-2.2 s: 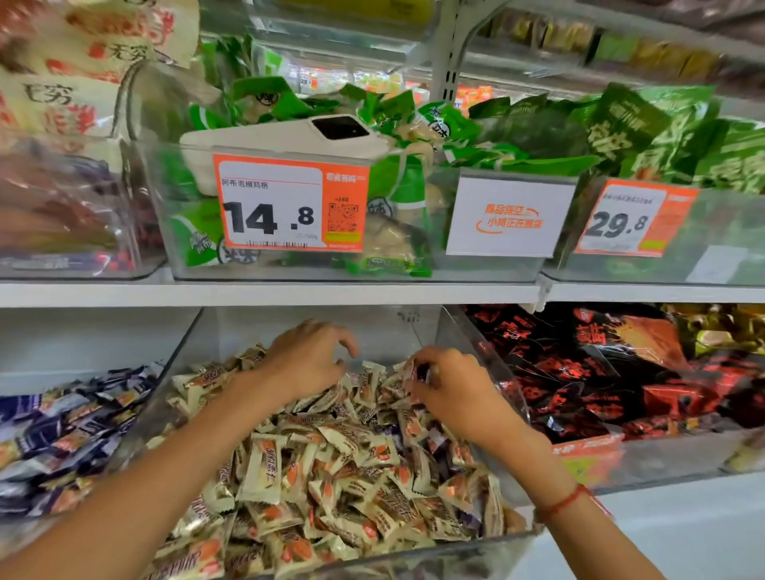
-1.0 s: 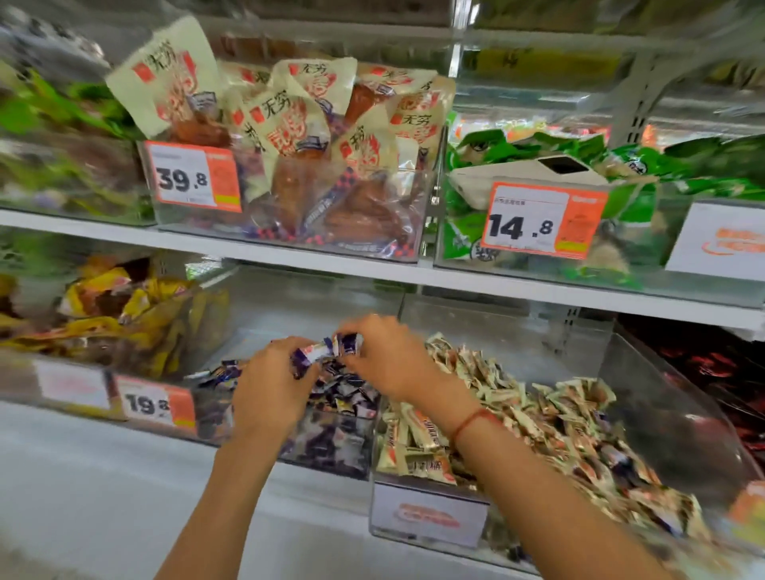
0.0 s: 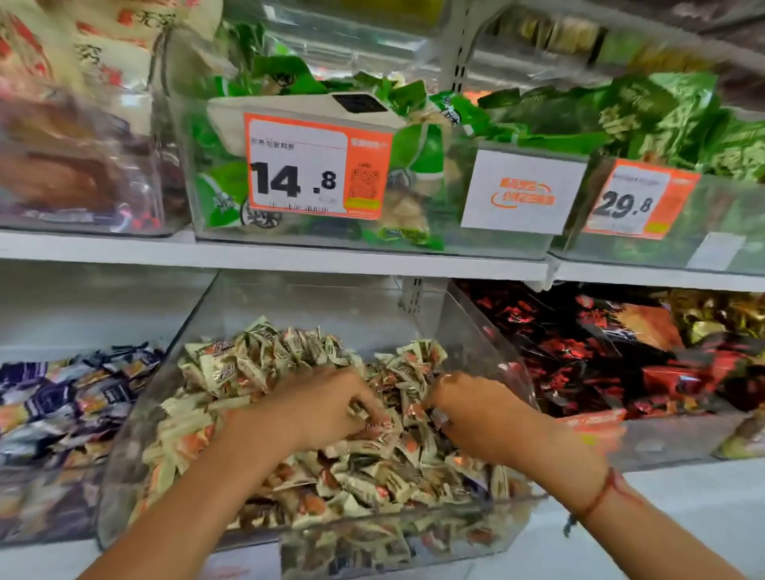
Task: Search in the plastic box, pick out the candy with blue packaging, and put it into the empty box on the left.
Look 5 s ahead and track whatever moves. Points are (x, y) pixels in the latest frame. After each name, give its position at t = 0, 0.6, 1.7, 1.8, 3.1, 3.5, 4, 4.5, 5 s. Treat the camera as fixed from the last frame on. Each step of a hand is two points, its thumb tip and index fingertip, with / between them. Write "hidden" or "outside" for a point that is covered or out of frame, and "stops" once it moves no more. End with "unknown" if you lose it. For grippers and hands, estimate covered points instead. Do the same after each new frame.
bunch of blue-wrapped candies: (438, 416) (484, 324) (512, 336) (514, 336) (528, 334) (520, 346) (513, 323) (506, 333) (500, 341)
left hand: (374, 423)/(389, 411) (399, 371)/(411, 364) (415, 388)/(407, 377) (418, 389)/(414, 375) (441, 375)/(442, 370) (465, 320)/(470, 318) (414, 383)/(424, 380) (409, 382)/(407, 366) (453, 340)/(464, 342)
right hand: (448, 415)/(424, 404) (469, 322)/(463, 298) (501, 332)/(494, 329) (505, 331)/(498, 328) (511, 331)/(507, 321) (492, 329)/(481, 332) (501, 317)/(492, 332) (487, 326)/(484, 334) (467, 326)/(477, 331)

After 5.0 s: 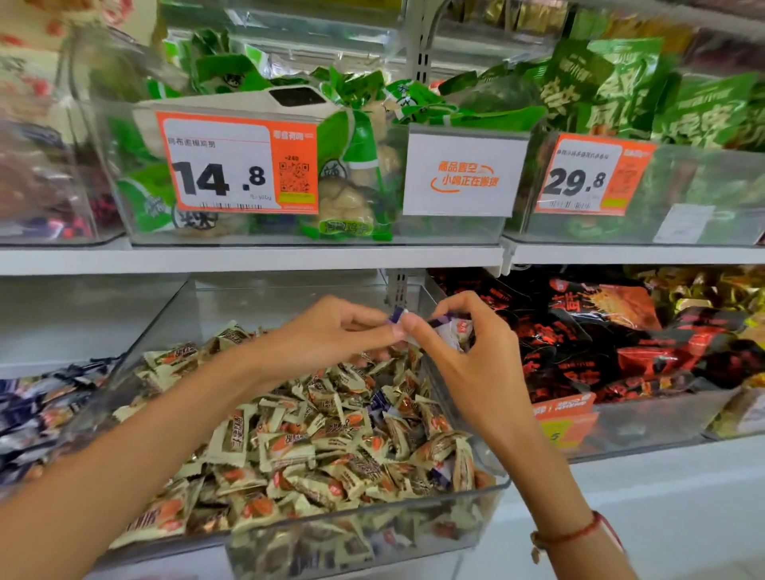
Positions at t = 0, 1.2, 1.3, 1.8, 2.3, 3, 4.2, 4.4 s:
bunch of blue-wrapped candies: (447, 330) (433, 341) (404, 346) (16, 345) hidden hidden hidden hidden
blue-wrapped candy: hidden (358, 337) (313, 332) outside hidden hidden hidden hidden
left hand: (404, 332)/(418, 333) (373, 350)/(353, 352) (335, 348)/(318, 342) outside (9, 373)/(23, 337) (382, 417)/(390, 402) (382, 413)/(375, 403) (391, 347)/(388, 337)
right hand: (410, 316)/(428, 321) (418, 326)/(422, 343) (387, 334)/(391, 350) outside/(20, 345) (114, 374)/(99, 370) (468, 371)/(441, 348) (453, 326)/(434, 318) (440, 325)/(428, 321)

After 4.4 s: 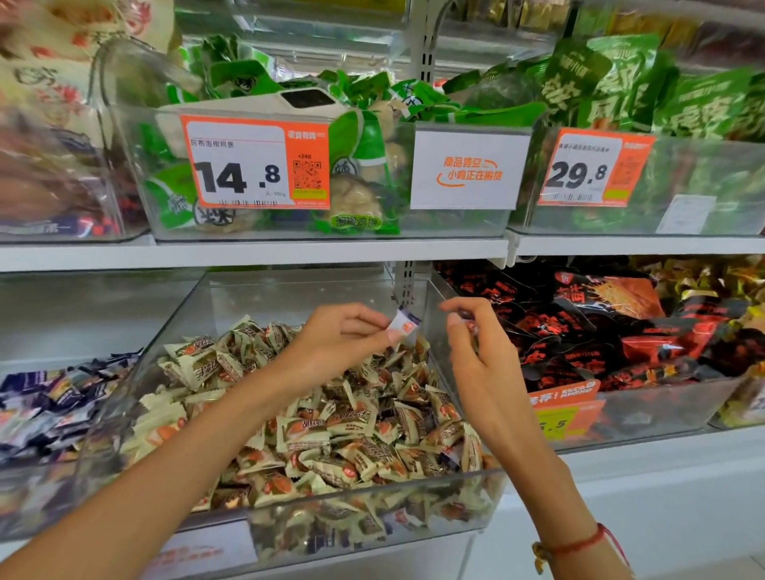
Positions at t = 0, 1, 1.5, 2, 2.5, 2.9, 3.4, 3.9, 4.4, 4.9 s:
bunch of blue-wrapped candies: (467, 322) (496, 325) (497, 332) (494, 343) (505, 320) (471, 324) (114, 336) hidden hidden hidden
blue-wrapped candy: hidden hidden hidden hidden (439, 420) (425, 403) outside hidden hidden hidden
left hand: (400, 337)/(398, 327) (432, 368)/(422, 357) (422, 364)/(422, 343) (441, 401)/(441, 383) (442, 385)/(447, 379) (439, 404)/(437, 381) outside (5, 379)/(41, 343) (385, 437)/(394, 414) (338, 363)/(345, 351)
right hand: (448, 314)/(436, 311) (475, 310)/(468, 312) (475, 317)/(466, 318) (469, 325)/(457, 326) (490, 294)/(490, 328) (455, 305)/(463, 340) (60, 334)/(88, 347) (116, 362)/(99, 352) (429, 396)/(405, 393) (402, 428)/(384, 401)

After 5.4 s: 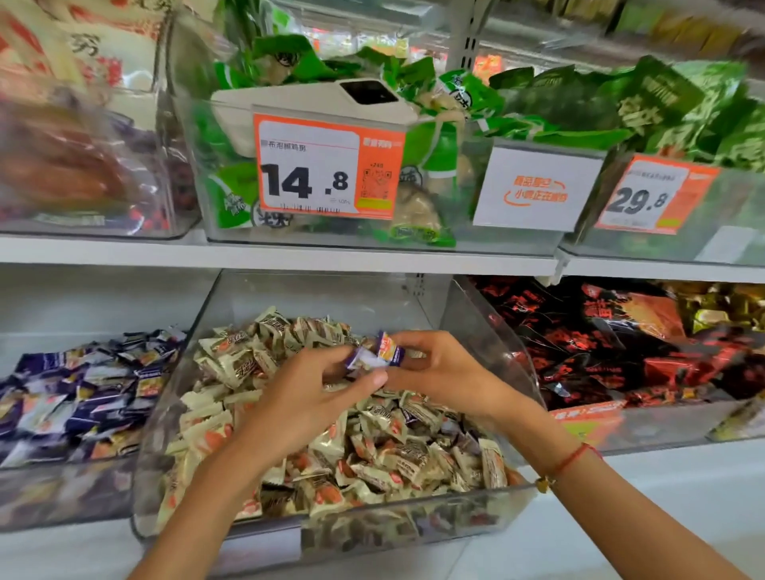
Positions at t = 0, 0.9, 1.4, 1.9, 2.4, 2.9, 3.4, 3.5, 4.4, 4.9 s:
bunch of blue-wrapped candies: (373, 355) (331, 347) (295, 343) (48, 356) hidden hidden hidden hidden hidden hidden
blue-wrapped candy: hidden (408, 411) (374, 353) (116, 369) hidden hidden hidden hidden hidden hidden
beige-wrapped candy: hidden hidden hidden hidden hidden hidden hidden hidden (414, 359) (418, 323)
left hand: (389, 379)/(392, 364) (351, 337)/(313, 296) (311, 339)/(290, 292) (68, 354)/(43, 357) (335, 360)/(352, 339) (410, 411)/(412, 394) (338, 341)/(344, 322) (376, 385)/(385, 360) (373, 389)/(373, 365) (354, 370)/(351, 354)
right hand: (375, 375)/(365, 357) (408, 420)/(387, 392) (374, 366)/(365, 351) (108, 365)/(105, 334) (487, 393)/(473, 373) (488, 391)/(475, 382) (419, 401)/(401, 384) (393, 429)/(380, 404) (400, 363)/(402, 370) (409, 329)/(406, 315)

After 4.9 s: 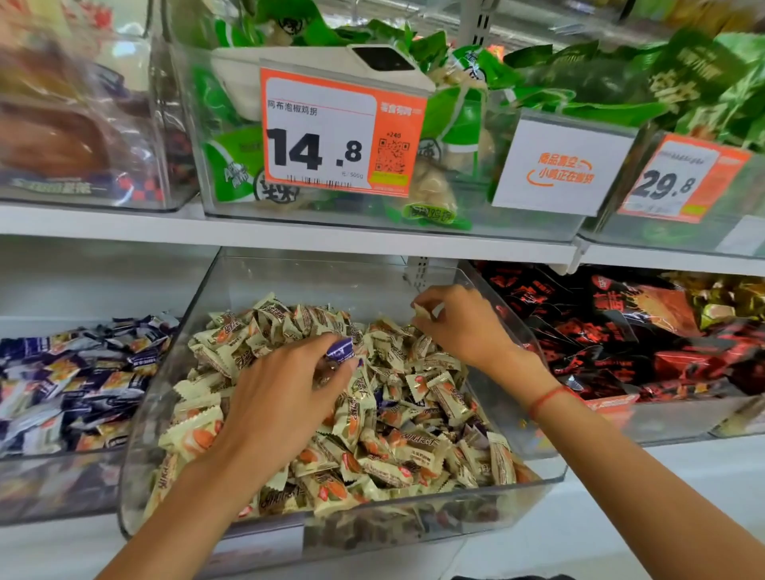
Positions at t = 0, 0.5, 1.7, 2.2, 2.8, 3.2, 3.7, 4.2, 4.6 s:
bunch of blue-wrapped candies: (339, 353) (339, 357) (337, 345) (345, 364) (348, 367) (345, 368) (357, 360) (322, 355) (309, 378)
beige-wrapped candy: hidden hidden hidden hidden hidden (404, 382) (427, 351) hidden hidden
left hand: (358, 359)/(355, 343) (358, 362)/(356, 330) (359, 345)/(347, 320) (375, 368)/(357, 324) (378, 371)/(359, 323) (376, 370)/(351, 318) (384, 345)/(365, 382) (355, 357)/(335, 375) (344, 385)/(324, 405)
right hand: (414, 319)/(410, 304) (394, 375)/(393, 362) (388, 352)/(374, 345) (413, 399)/(402, 383) (397, 425)/(364, 393) (397, 404)/(390, 370) (385, 370)/(378, 338) (433, 399)/(431, 346) (410, 379)/(393, 374)

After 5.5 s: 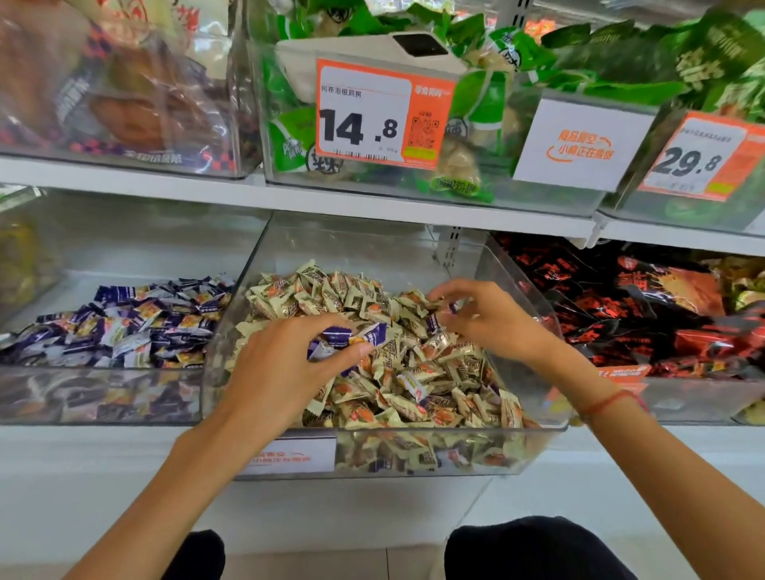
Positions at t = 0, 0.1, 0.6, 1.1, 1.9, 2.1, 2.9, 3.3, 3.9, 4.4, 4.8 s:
bunch of blue-wrapped candies: (348, 338) (347, 337) (314, 332) (232, 308) hidden hidden hidden hidden hidden hidden hidden
blue-wrapped candy: hidden hidden (412, 372) (379, 303) hidden hidden hidden hidden hidden hidden hidden
beige-wrapped candy: hidden hidden hidden hidden hidden hidden hidden hidden (436, 329) (413, 324) (408, 307)
blue-wrapped candy: hidden hidden hidden hidden hidden hidden hidden hidden (451, 322) (433, 315) (424, 293)
left hand: (375, 345)/(363, 333) (373, 345)/(365, 329) (344, 339)/(340, 332) (262, 317)/(262, 307) (182, 290)/(190, 265) (372, 311)/(389, 304) (436, 307)/(442, 303) (498, 399)/(506, 368) (445, 340)/(457, 316) (431, 339)/(438, 294) (429, 323)/(422, 293)
right hand: (438, 315)/(426, 301) (435, 348)/(414, 348) (402, 390)/(399, 357) (361, 321)/(362, 293) (370, 341)/(355, 324) (502, 339)/(494, 323) (520, 347)/(504, 341) (518, 345)/(505, 341) (515, 342)/(508, 334) (483, 373)/(465, 361) (425, 295)/(422, 308)

